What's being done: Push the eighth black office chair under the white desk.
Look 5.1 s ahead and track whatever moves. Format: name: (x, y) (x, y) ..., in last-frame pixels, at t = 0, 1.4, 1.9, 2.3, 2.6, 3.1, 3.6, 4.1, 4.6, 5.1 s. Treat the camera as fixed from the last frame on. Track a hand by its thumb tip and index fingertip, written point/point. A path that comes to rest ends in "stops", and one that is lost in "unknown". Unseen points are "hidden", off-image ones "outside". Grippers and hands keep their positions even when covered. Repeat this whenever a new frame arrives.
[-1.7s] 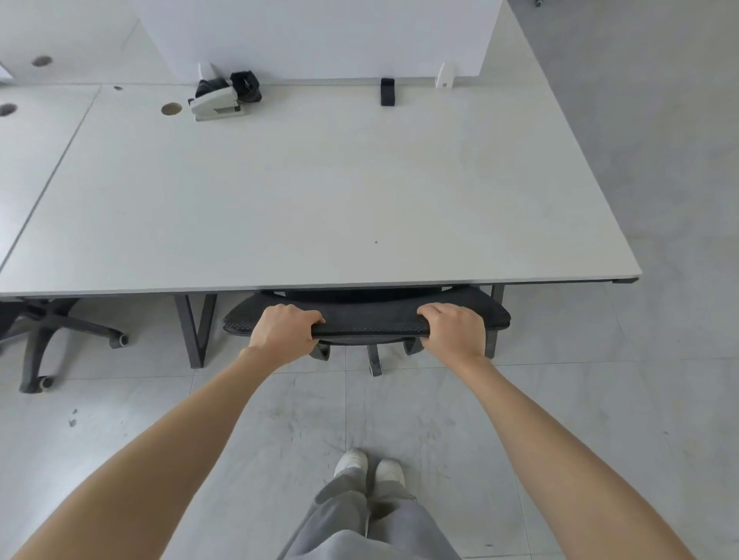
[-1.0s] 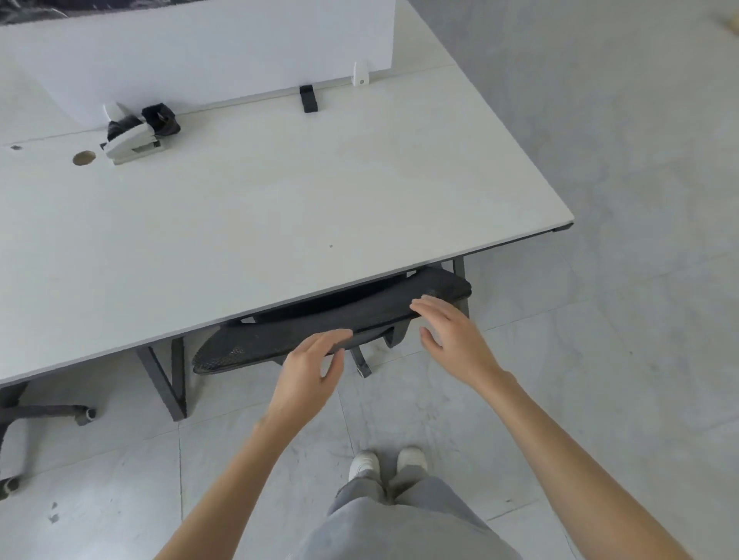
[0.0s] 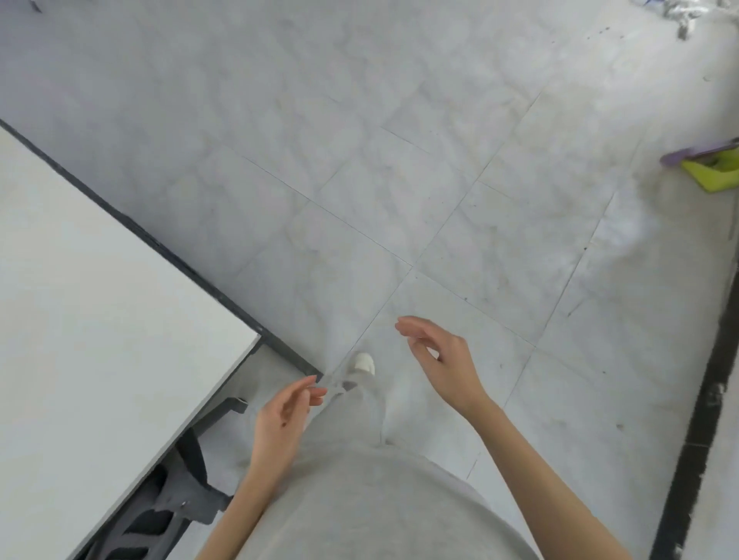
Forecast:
left hand: (305, 393)/(321, 382) outside outside outside outside outside outside outside outside outside
right hand: (413, 342)/(396, 328) outside outside outside outside outside outside outside outside outside

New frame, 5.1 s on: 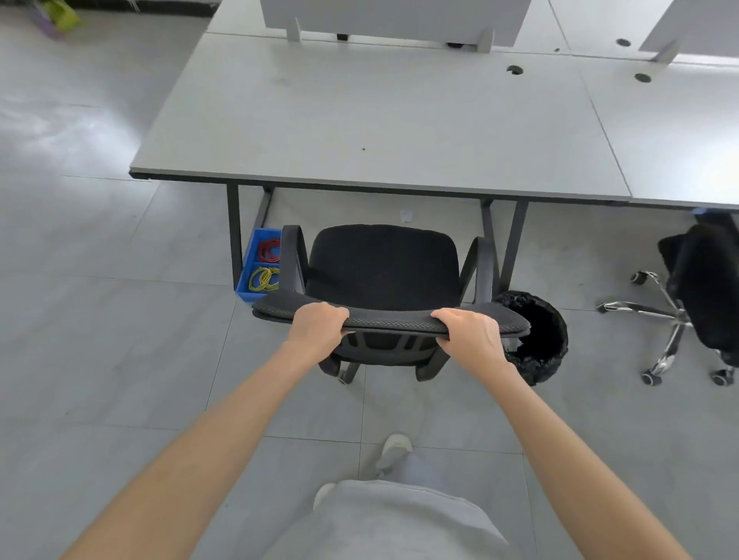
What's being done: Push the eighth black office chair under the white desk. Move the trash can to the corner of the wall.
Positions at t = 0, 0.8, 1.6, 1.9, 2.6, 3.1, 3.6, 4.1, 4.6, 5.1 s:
black office chair with black base: (385, 300) (369, 347) (377, 352) (379, 309) (367, 299) (369, 258) (387, 253) (451, 245) stops
left hand: (343, 320)/(341, 318) (274, 381)/(280, 373) (317, 431)/(308, 424) (343, 344)/(332, 339) (308, 315)/(298, 311) (323, 219)/(319, 216) (338, 210)/(334, 196) (355, 186)/(366, 178) (471, 271)/(493, 271) (706, 432)/(729, 445)
right hand: (439, 330)/(432, 311) (376, 441)/(372, 433) (454, 423)/(449, 412) (439, 342)/(438, 332) (408, 333)/(408, 324) (404, 242)/(408, 233) (420, 213)/(420, 195) (418, 193)/(420, 177) (458, 392)/(488, 389) outside

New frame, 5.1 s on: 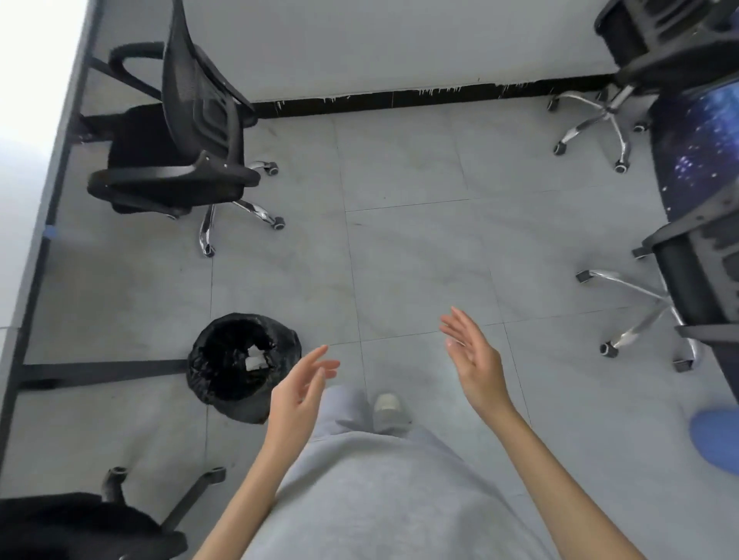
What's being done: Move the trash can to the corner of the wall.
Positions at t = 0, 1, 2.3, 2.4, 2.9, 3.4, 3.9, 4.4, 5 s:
black office chair with chrome base: (185, 139) (185, 139) (193, 146) (189, 144) (176, 159) (227, 165) (192, 174) (184, 181) (156, 172)
left hand: (321, 369)/(330, 349) (318, 0)/outside (182, 12)/(178, 7) (171, 0)/outside (135, 21)/(138, 25) (232, 56)/(219, 43) (144, 63)/(133, 55) (109, 63)/(91, 51) (92, 24)/(78, 37)
right hand: (446, 342)/(447, 310) outside outside outside outside outside (167, 9)/(153, 3) (122, 5)/outside outside

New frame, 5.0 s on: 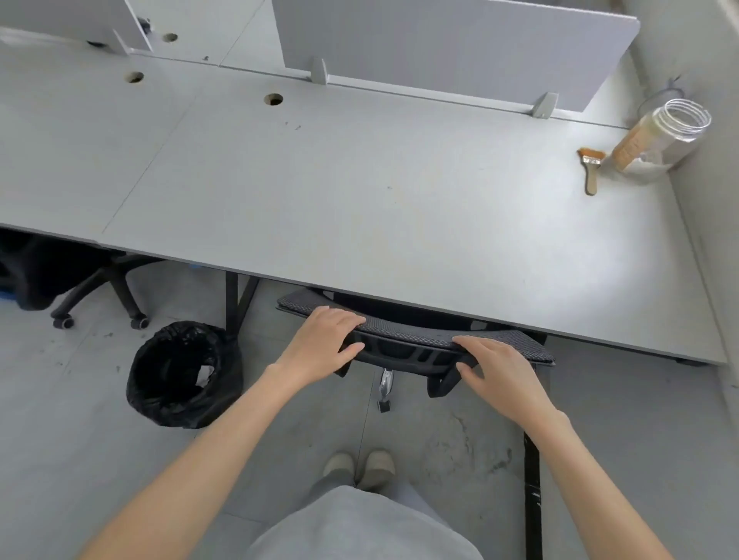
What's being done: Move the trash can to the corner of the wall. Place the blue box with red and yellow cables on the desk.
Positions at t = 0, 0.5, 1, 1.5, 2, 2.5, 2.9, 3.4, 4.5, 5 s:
trash can with black liner: (185, 374) (185, 374) (185, 374) (185, 374) (185, 374) (177, 373) (169, 383) (74, 441) outside hidden
left hand: (362, 341)/(362, 320) (169, 494)/(181, 477) (20, 478)/(37, 462) (38, 398)/(57, 393) (58, 378)/(72, 376) (140, 374)/(140, 366) (129, 378)/(129, 377) (21, 407)/(29, 398) outside unknown
right hand: (460, 361)/(454, 334) (317, 438)/(301, 427) (180, 414)/(162, 408) (156, 382)/(158, 378) (156, 388)/(165, 386) (194, 398)/(202, 399) (184, 422)/(183, 422) (44, 538)/(44, 539) outside unknown

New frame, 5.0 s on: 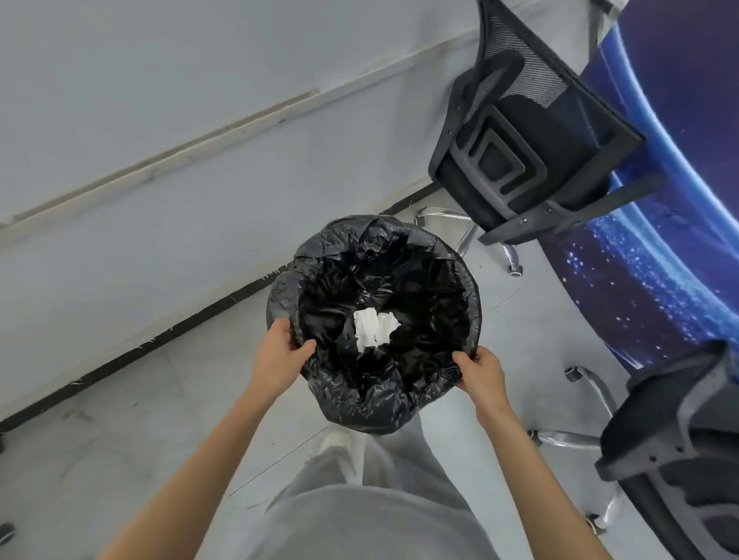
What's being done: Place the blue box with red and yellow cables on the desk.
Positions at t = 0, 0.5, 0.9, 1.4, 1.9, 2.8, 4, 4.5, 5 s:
trash can with black liner: (375, 321) (399, 226) (400, 233) (404, 230) (405, 230) (405, 230) hidden hidden hidden
left hand: (315, 338)/(303, 332) (367, 232)/(355, 230) (371, 237)/(369, 232) (379, 232)/(372, 238) (390, 203)/(392, 204) (511, 357)/(520, 374) outside unknown
right hand: (455, 355)/(452, 357) (454, 237)/(453, 242) (437, 250)/(434, 252) (431, 239)/(434, 246) (437, 218)/(435, 216) (450, 488)/(477, 488) outside unknown

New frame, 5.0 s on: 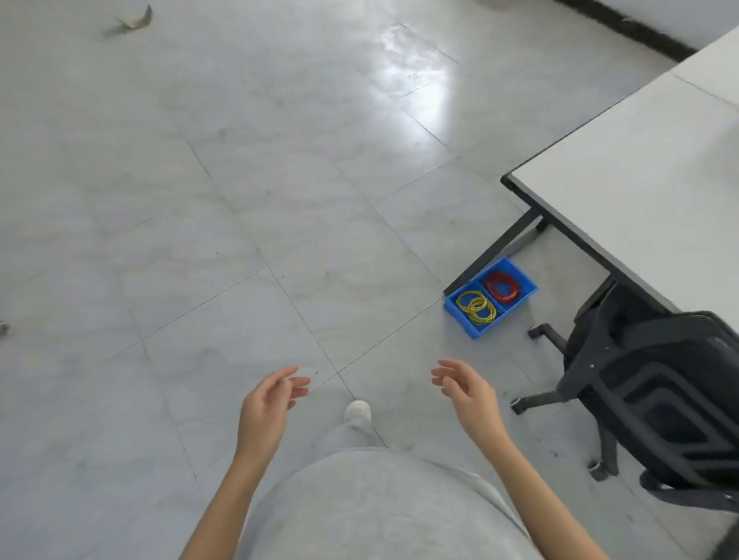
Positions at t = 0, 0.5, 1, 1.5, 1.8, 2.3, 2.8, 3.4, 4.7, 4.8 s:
blue box with red and yellow cables: (490, 298) (490, 298) (490, 298) (490, 298) (490, 298) (486, 297) (454, 332) (460, 345) (435, 365) (435, 364)
left hand: (286, 381)/(301, 370) (373, 177)/(384, 175) (401, 148)/(409, 153) (432, 234)/(436, 243) (445, 287)/(449, 291) (446, 306)/(453, 307) (411, 340)/(419, 353) (448, 318)/(458, 321) (445, 312)/(445, 307) (451, 306)/(450, 301)
right hand: (448, 382)/(437, 365) (456, 254)/(452, 242) (463, 176)/(466, 170) (442, 283)/(446, 279) (448, 321)/(449, 318) (440, 340)/(442, 337) (430, 358)/(427, 360) (451, 386)/(448, 385) (432, 425)/(420, 421) (427, 430)/(413, 423)

